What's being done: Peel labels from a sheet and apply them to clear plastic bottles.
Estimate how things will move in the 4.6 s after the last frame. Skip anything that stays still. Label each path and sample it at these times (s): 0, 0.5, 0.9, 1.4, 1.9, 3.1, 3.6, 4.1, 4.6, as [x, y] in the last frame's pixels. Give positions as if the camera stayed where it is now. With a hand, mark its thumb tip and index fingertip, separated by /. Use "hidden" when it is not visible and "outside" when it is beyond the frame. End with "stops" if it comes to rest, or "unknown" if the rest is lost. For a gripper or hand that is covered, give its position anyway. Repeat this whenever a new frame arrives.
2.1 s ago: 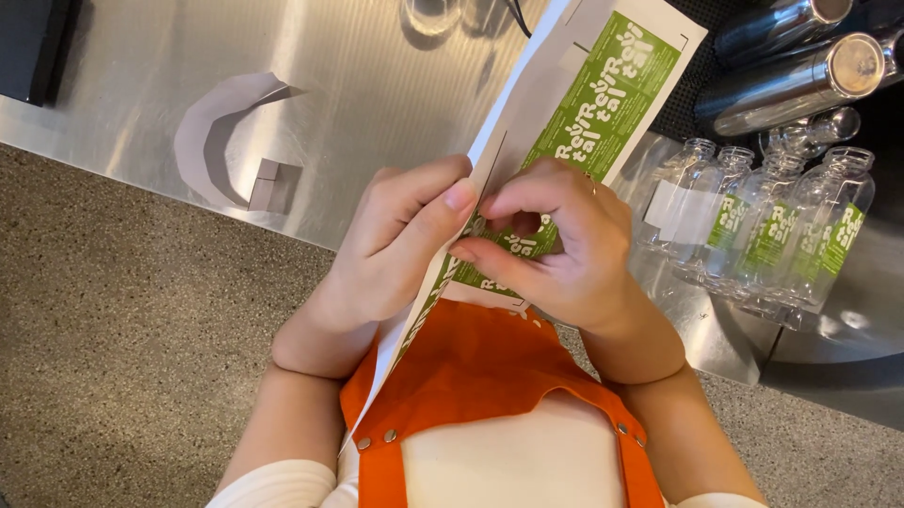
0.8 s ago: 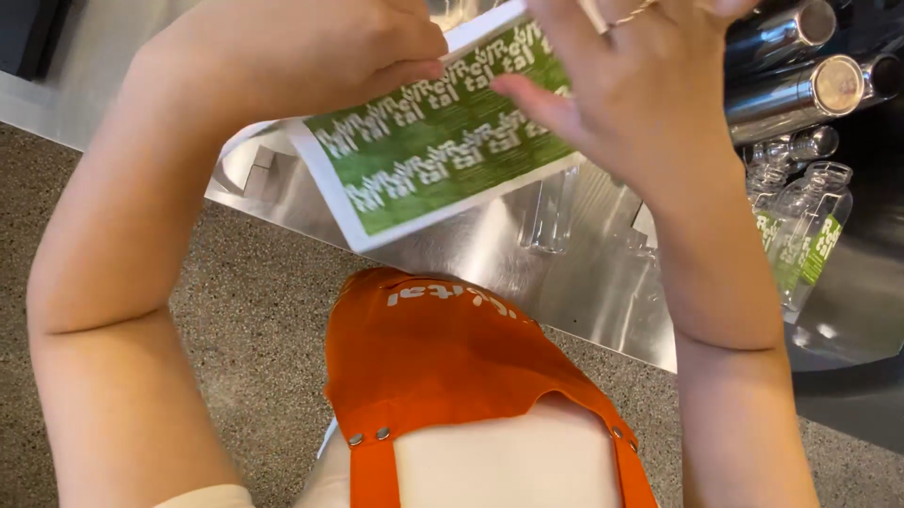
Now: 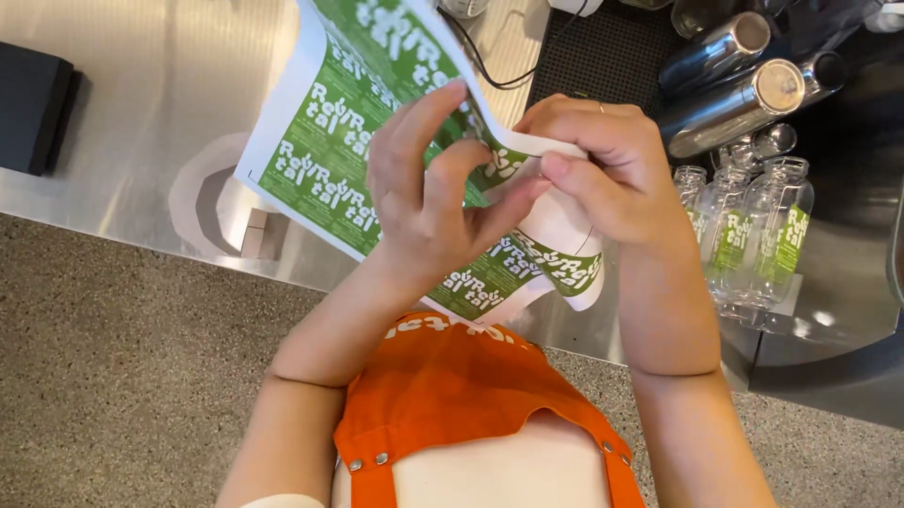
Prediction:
sheet of green labels: [388, 162] [414, 152] [441, 169] [428, 156] [378, 138] [363, 159] stops
clear plastic bottle: [534, 262] [534, 262] [534, 262] [534, 262] [534, 262] [534, 262] [534, 219] [573, 163] [709, 120]
green Revital label: [497, 167] [493, 144] [490, 127] [479, 129] [408, 155] [501, 145] [695, 188] [730, 180] [704, 174]
left hand: [544, 169]/[479, 146] [521, 163]/[493, 163] [505, 182]/[498, 182] [488, 151]/[477, 156] [388, 184]/[387, 180] [496, 176]/[497, 167] [555, 215]/[520, 172] [560, 177]/[542, 137] [671, 153]/[660, 76]
right hand: [548, 162]/[530, 166] [535, 170]/[525, 164] [542, 179]/[536, 172] [569, 147]/[562, 144] [545, 84]/[535, 87] [504, 189]/[524, 163] [716, 190]/[719, 195] [749, 181]/[740, 199] [729, 169]/[738, 184]

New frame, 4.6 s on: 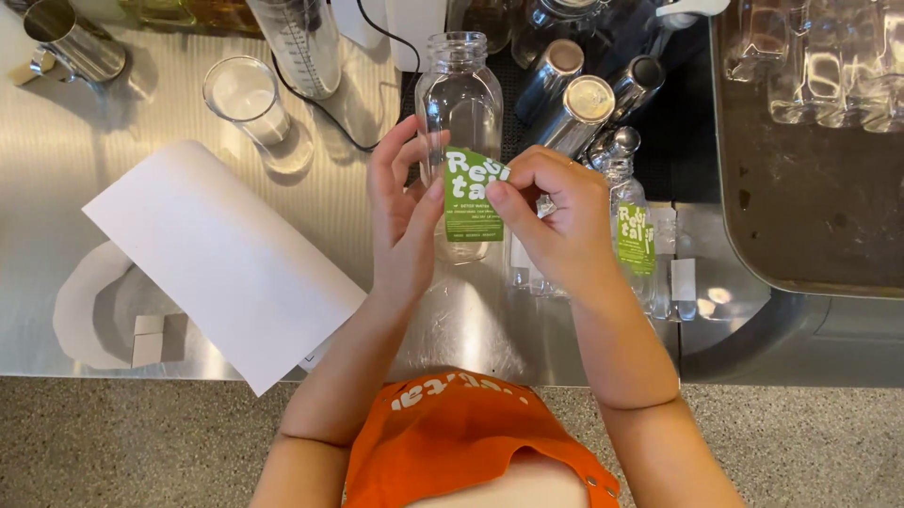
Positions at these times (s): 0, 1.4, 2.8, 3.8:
clear plastic bottle: [460, 148] [416, 151] [399, 168] [372, 183]
green Revital label: [475, 195] [446, 206] [442, 214] [425, 213]
left hand: [442, 184]/[409, 123] [425, 213]/[378, 130] [441, 252]/[356, 162] [445, 249]/[328, 203]
right hand: [491, 185]/[508, 195] [459, 199]/[481, 209] [514, 161]/[536, 171] [447, 224]/[514, 147]

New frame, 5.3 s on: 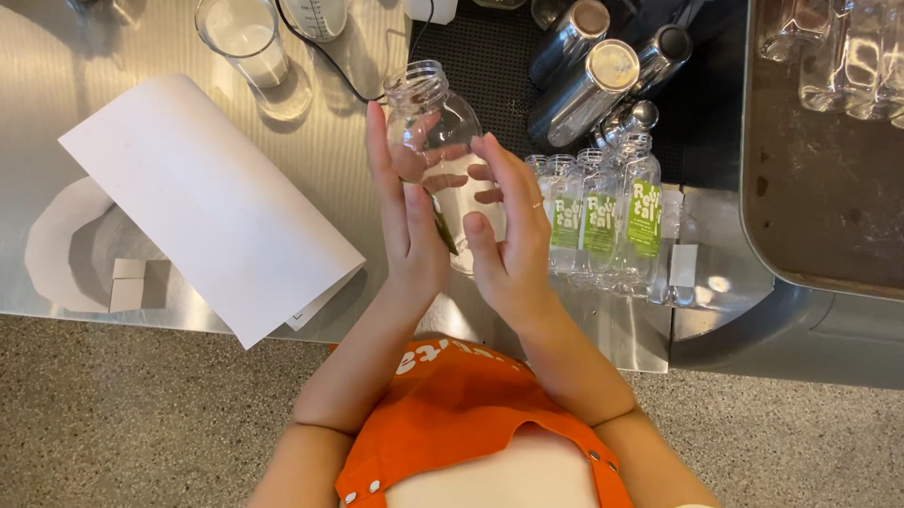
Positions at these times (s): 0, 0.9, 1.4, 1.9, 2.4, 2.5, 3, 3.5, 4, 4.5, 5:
clear plastic bottle: [441, 167] [478, 169] [504, 151] [521, 153] [470, 176] [473, 180] [479, 190] [477, 187] stops
green Revital label: [442, 226] [465, 214] [500, 187] [526, 180] [475, 183] [477, 187] [484, 196] hidden hidden hidden [467, 190]
left hand: [410, 181]/[372, 109] [441, 177]/[450, 139] [473, 196]/[458, 125] [515, 229]/[485, 126] [471, 207]/[453, 175] [471, 207]/[454, 176] [486, 209]/[464, 173] [814, 130]/[843, 54] outside outside [770, 156]/[767, 54]
right hand: [465, 208]/[491, 144] [509, 210]/[531, 150] [557, 168]/[537, 121] [569, 160]/[545, 124] [680, 183]/[676, 144] [678, 184]/[669, 148] [731, 187]/[715, 162] outside outside outside [680, 234]/[745, 235]

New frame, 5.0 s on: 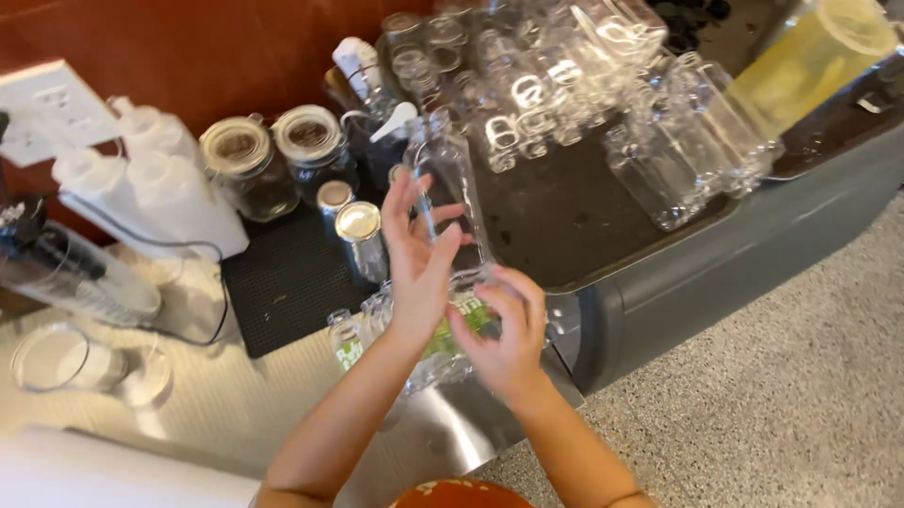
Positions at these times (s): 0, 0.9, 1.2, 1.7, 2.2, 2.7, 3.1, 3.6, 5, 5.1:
sheet of green labels: [113, 477] [113, 477] [87, 495] [114, 483] [106, 470] outside outside outside outside outside
clear plastic bottle: [449, 198] [172, 465] outside stops
left hand: [456, 231]/[399, 175] outside outside [153, 464]/[111, 432] [143, 463]/[134, 439] outside outside outside outside outside
right hand: [458, 307]/[482, 292] [281, 463]/[287, 396] [266, 475]/[277, 400] [139, 429]/[147, 404] [92, 400]/[102, 379] [72, 473]/[82, 469] outside outside outside [83, 491]/[86, 483]

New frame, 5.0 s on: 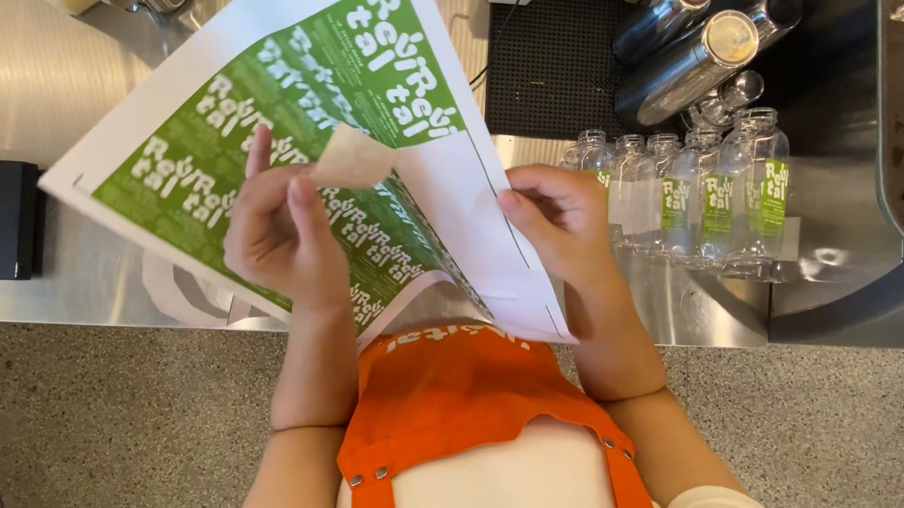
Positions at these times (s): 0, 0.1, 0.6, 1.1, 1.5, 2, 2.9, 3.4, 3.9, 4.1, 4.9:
sheet of green labels: [346, 190] [341, 184] [333, 209] [304, 207] stops
clear plastic bottle: [505, 232] [505, 232] [505, 232] [505, 232] [505, 232] [505, 232] [477, 190] [506, 193] [506, 199] [503, 199] [493, 199]
green Revital label: [353, 158] [287, 160] [277, 167] [435, 169] [544, 169] [599, 160] [619, 233] [552, 264] [521, 266] [518, 266] [513, 251]
left hand: [293, 173]/[309, 179] [240, 180]/[265, 186] [236, 200]/[249, 195] [409, 204]/[416, 198] [430, 200]/[441, 179] [518, 247]/[472, 198] [423, 163]/[489, 133] [453, 198]/[484, 124] [464, 216]/[486, 131] [462, 218]/[486, 139] [504, 233]/[472, 132]
right hand: [503, 197]/[496, 189] [476, 171]/[470, 165] [370, 154]/[366, 123] [438, 194]/[450, 175] [561, 169]/[576, 168] [620, 155]/[622, 177] [646, 225]/[643, 235] [579, 243]/[587, 262] [545, 249]/[561, 269] [543, 249]/[559, 268] [564, 241]/[564, 253]

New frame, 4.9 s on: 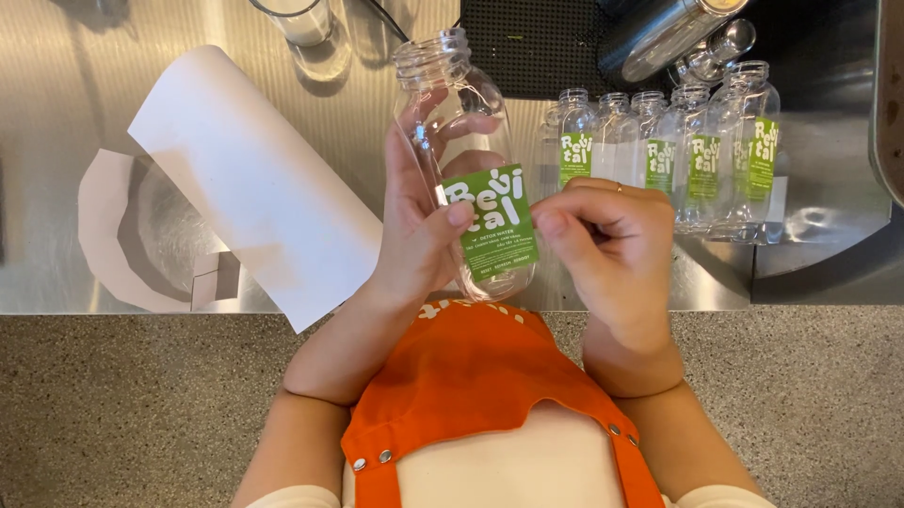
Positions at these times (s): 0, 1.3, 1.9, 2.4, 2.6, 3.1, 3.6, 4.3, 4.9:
clear plastic bottle: [463, 167] [467, 168] [468, 174] [427, 175] [439, 171] [467, 200] [486, 210] [489, 183] [576, 179]
green Revital label: [489, 222] [479, 231] [486, 230] [444, 227] [459, 221] [468, 247] [489, 255] [489, 211] [551, 194]
left hand: [474, 204]/[435, 91] [390, 175]/[460, 96] [419, 199]/[448, 101] [349, 188]/[411, 101] [377, 187]/[419, 100] [397, 172]/[483, 121] [426, 185]/[499, 142] [430, 146]/[486, 118] [506, 140]/[550, 125]
right hand: [539, 209]/[541, 222] [514, 385]/[447, 251] [482, 368]/[431, 225] [590, 319]/[524, 156] [562, 357]/[491, 188] [568, 389]/[475, 245] [568, 437]/[499, 312] [531, 391]/[489, 260] [522, 283]/[576, 209]

